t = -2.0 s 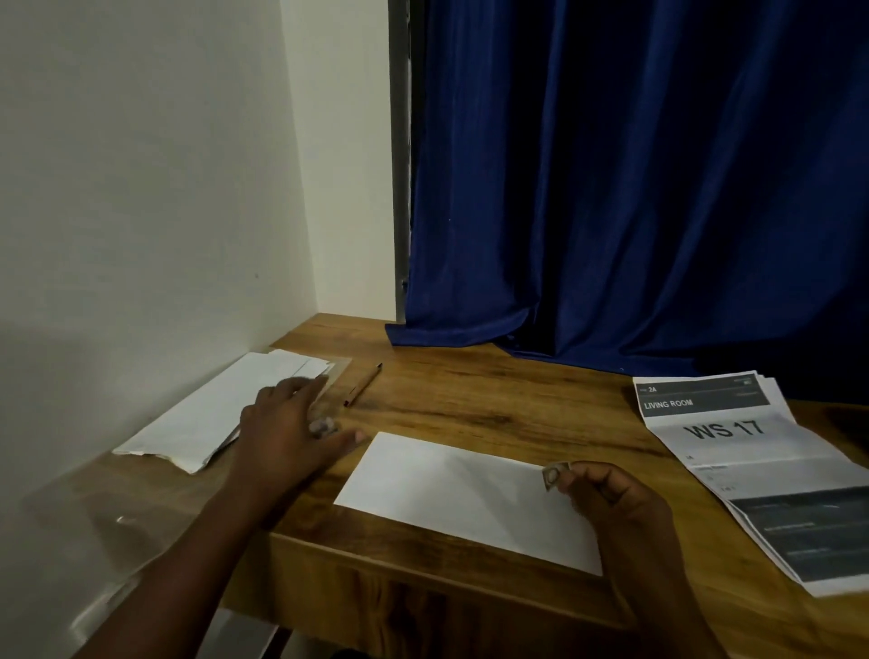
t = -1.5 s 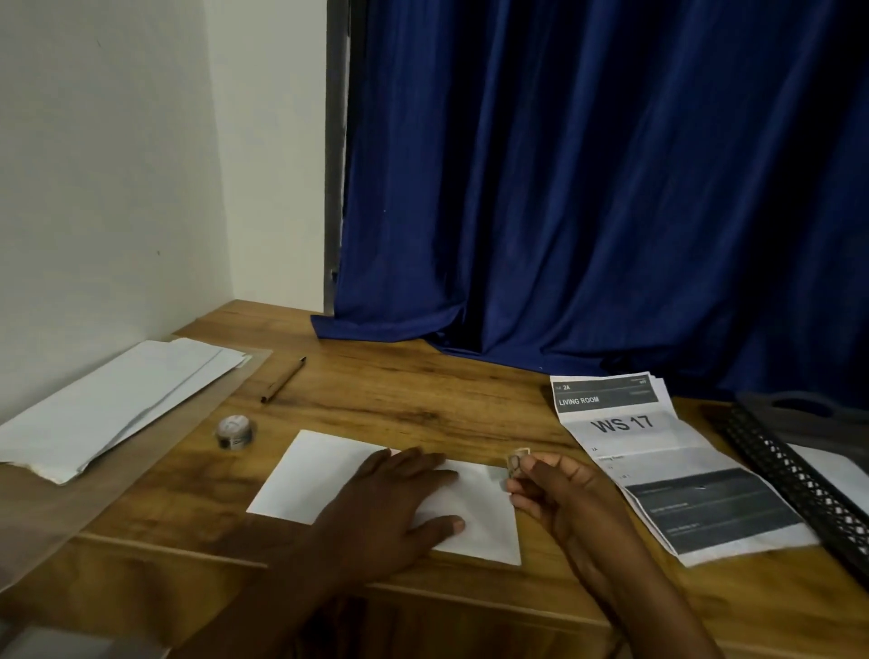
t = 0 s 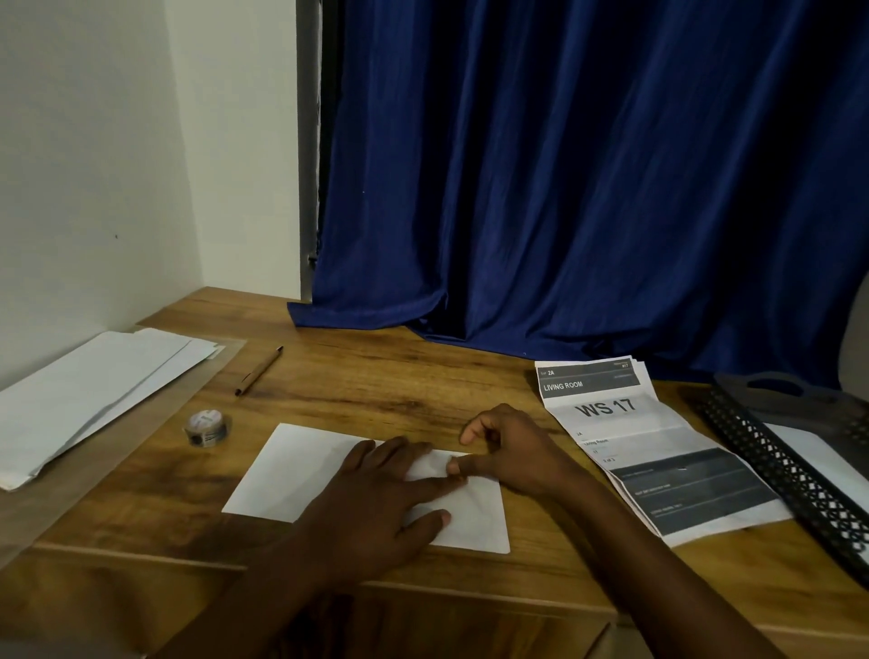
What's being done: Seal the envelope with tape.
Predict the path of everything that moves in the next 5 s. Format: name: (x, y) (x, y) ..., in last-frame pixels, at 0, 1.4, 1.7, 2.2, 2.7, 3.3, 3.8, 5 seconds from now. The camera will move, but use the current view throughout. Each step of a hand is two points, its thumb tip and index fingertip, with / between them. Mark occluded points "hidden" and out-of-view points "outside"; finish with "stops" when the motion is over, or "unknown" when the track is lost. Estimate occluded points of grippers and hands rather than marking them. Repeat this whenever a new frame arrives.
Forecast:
white envelope: (369, 486) (369, 486) (369, 486) (369, 486) (369, 486) (369, 486) (377, 491) outside
small patterned piece of tape: (455, 469) (458, 472) (458, 472) (458, 472) (458, 472) (458, 472) (469, 472) outside
left hand: (444, 513)/(467, 469) (446, 515)/(464, 463) (445, 512)/(455, 452) (445, 512)/(456, 453) (444, 515)/(454, 452) (448, 516)/(439, 429) (459, 529)/(436, 413) (606, 527)/(585, 466)
right hand: (448, 471)/(463, 444) (467, 445)/(474, 437) (467, 492)/(454, 465) (468, 512)/(458, 462) (466, 508)/(462, 454) (469, 453)/(462, 414) (423, 452)/(429, 450) outside

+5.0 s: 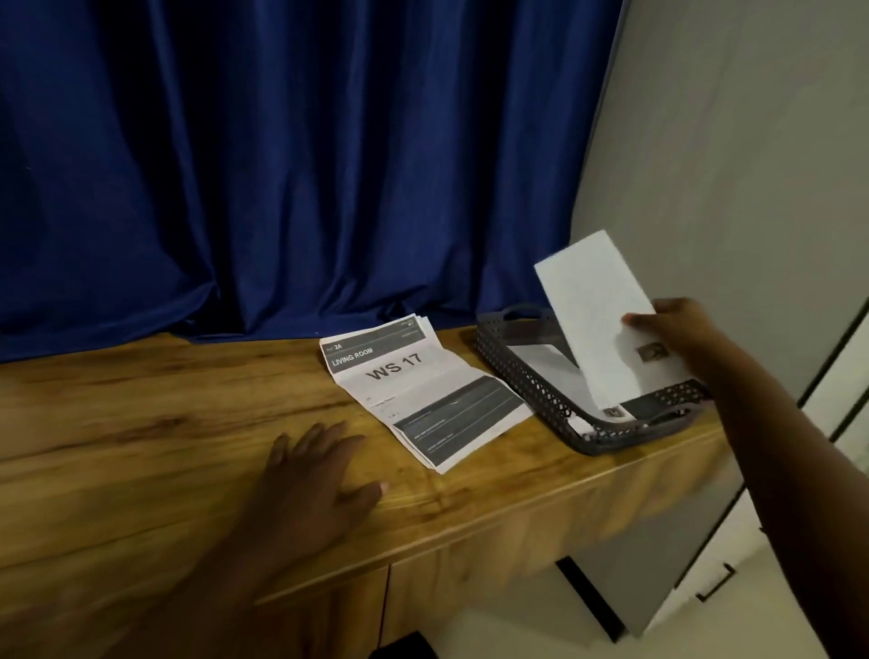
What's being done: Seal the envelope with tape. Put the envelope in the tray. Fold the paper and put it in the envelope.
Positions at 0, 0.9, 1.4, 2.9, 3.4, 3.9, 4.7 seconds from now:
white envelope: (614, 323) (544, 376) stops
small patterned piece of tape: (653, 352) (602, 411) (602, 411) hidden hidden hidden hidden
printed WS 17 paper sheet: (418, 391) (418, 391) (415, 385) (121, 548) (130, 549) stops
left hand: (384, 479)/(367, 429) (381, 480)/(367, 430) (383, 481)/(365, 429) (152, 535)/(136, 469) (143, 543)/(128, 468) (164, 514)/(150, 455) (11, 625)/(22, 522)
right hand: (628, 321)/(634, 323) (388, 407)/(408, 380) (385, 403)/(403, 404) (168, 550)/(174, 503) (84, 527)/(153, 451) (168, 506)/(192, 442) (165, 509)/(189, 445)

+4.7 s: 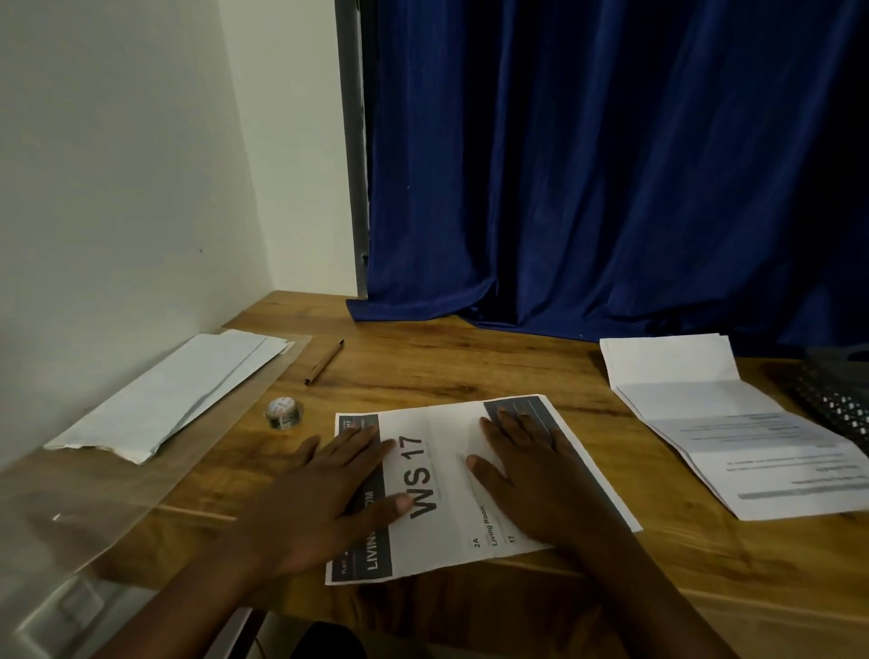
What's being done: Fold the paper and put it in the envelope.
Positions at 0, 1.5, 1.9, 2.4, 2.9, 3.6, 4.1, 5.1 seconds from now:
printed WS 17 paper sheet: (462, 485) (485, 462) (485, 474) (483, 475) (485, 489) (486, 478) (488, 477) (492, 489)
left hand: (403, 501)/(396, 433) (428, 430)/(389, 371) (459, 479)/(459, 408) (457, 486)/(461, 425) (444, 593)/(464, 499) (437, 475)/(418, 400) (458, 485)/(457, 416) (450, 514)/(442, 436)
right hand: (472, 458)/(485, 412) (553, 443)/(585, 402) (516, 449)/(523, 406) (506, 480)/(516, 426) (522, 591)/(511, 495) (547, 484)/(574, 412) (526, 466)/(533, 419) (476, 568)/(497, 461)

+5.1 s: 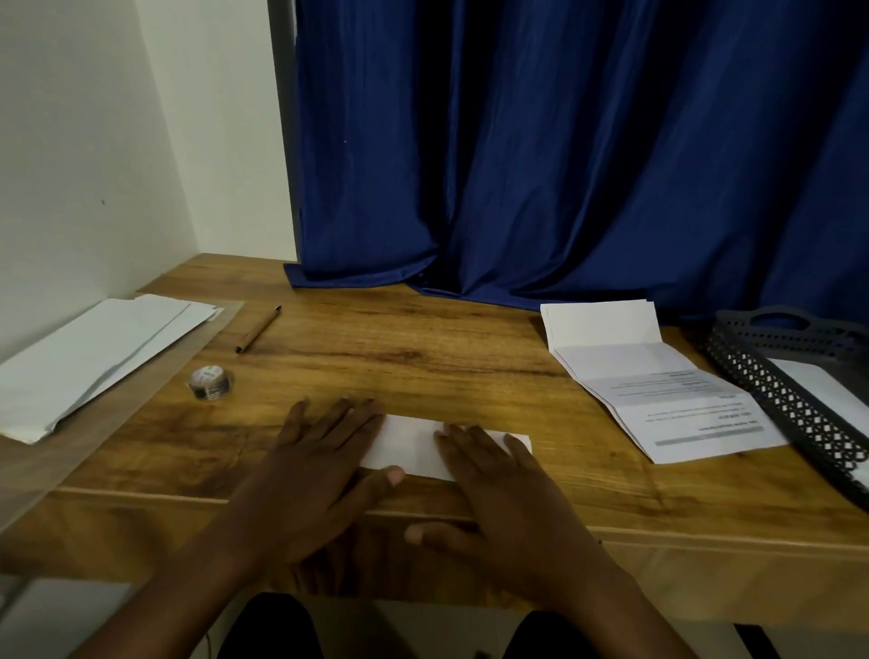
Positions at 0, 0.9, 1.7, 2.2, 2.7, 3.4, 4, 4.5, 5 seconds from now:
printed WS 17 paper sheet: (432, 448) (446, 398) (432, 427) (432, 429) (433, 429) (542, 477) stops
white envelope: (79, 363) (79, 363) (79, 363) (68, 343) outside (442, 374) (431, 374) stops
left hand: (389, 476)/(383, 400) (358, 422)/(365, 388) (144, 335)/(120, 319) (111, 351)/(94, 358) outside (461, 434)/(461, 450) (485, 461)/(514, 352) (490, 453)/(507, 341) (489, 460)/(510, 348)
right hand: (414, 525)/(437, 422) (442, 365)/(445, 367) (426, 390)/(436, 383) (423, 394)/(434, 384) (426, 396)/(429, 350) (519, 391)/(503, 405) (521, 385)/(514, 419) (514, 409)/(512, 416) (504, 399)/(495, 411)

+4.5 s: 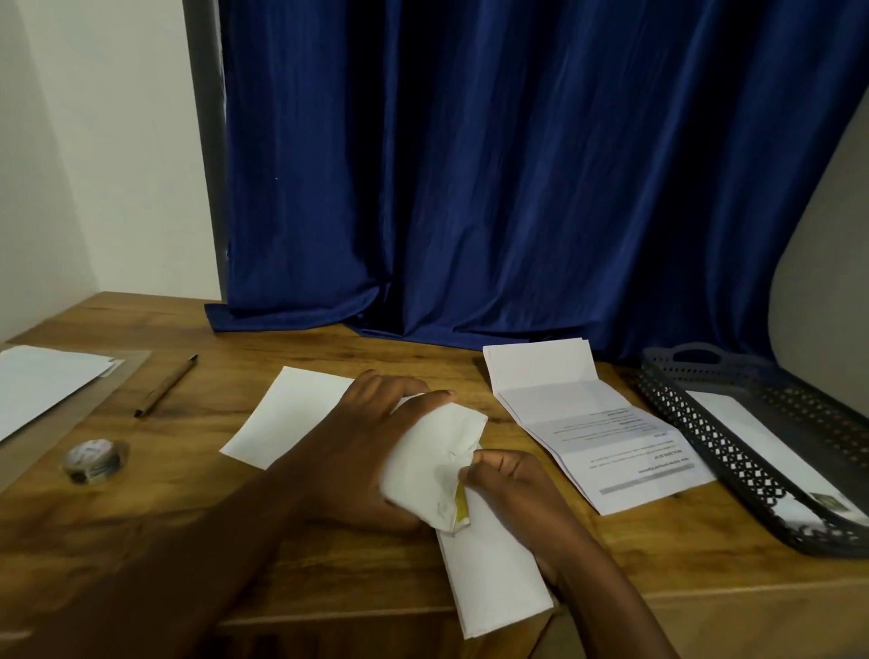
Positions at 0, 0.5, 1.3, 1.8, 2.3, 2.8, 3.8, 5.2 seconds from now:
printed WS 17 paper sheet: (489, 557) (489, 557) (479, 547) (560, 506) (550, 537) (528, 522) (479, 467) hidden
white envelope: (356, 442) (361, 445) (367, 444) (346, 433) (347, 430) (354, 429) (345, 426) (343, 449)
left hand: (435, 523)/(450, 394) (434, 530)/(454, 402) (441, 529)/(463, 412) (431, 503)/(446, 390) (433, 505)/(449, 394) (437, 510)/(454, 401) (436, 499)/(442, 390) (422, 490)/(429, 423)
right hand: (460, 467)/(458, 479) (449, 460)/(440, 473) (465, 438)/(462, 478) (545, 470)/(574, 409) (521, 487)/(505, 479) (469, 471)/(488, 454) (499, 462)/(498, 477) (415, 480)/(422, 424)

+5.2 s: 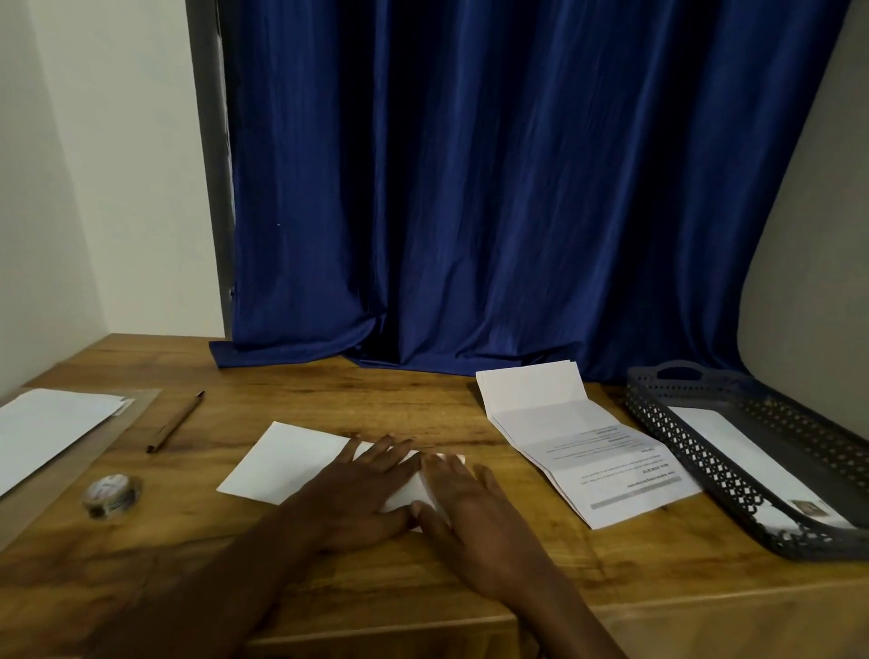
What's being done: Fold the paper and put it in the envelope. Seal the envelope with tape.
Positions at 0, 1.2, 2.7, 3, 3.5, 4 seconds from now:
small tape roll: (110, 495) (110, 495) (110, 498) (273, 477) (386, 501) (388, 508)
white envelope: (346, 476) (355, 525) (329, 559) stops
left hand: (422, 513)/(427, 448) (238, 507)/(232, 466) (112, 519)/(135, 462) (282, 488)/(286, 448) (380, 522)/(389, 454) (386, 526)/(400, 471)
right hand: (415, 503)/(420, 449) (487, 494)/(484, 498) (453, 502)/(462, 458) (474, 472)/(474, 451) (411, 501)/(403, 471) (419, 512)/(410, 505)

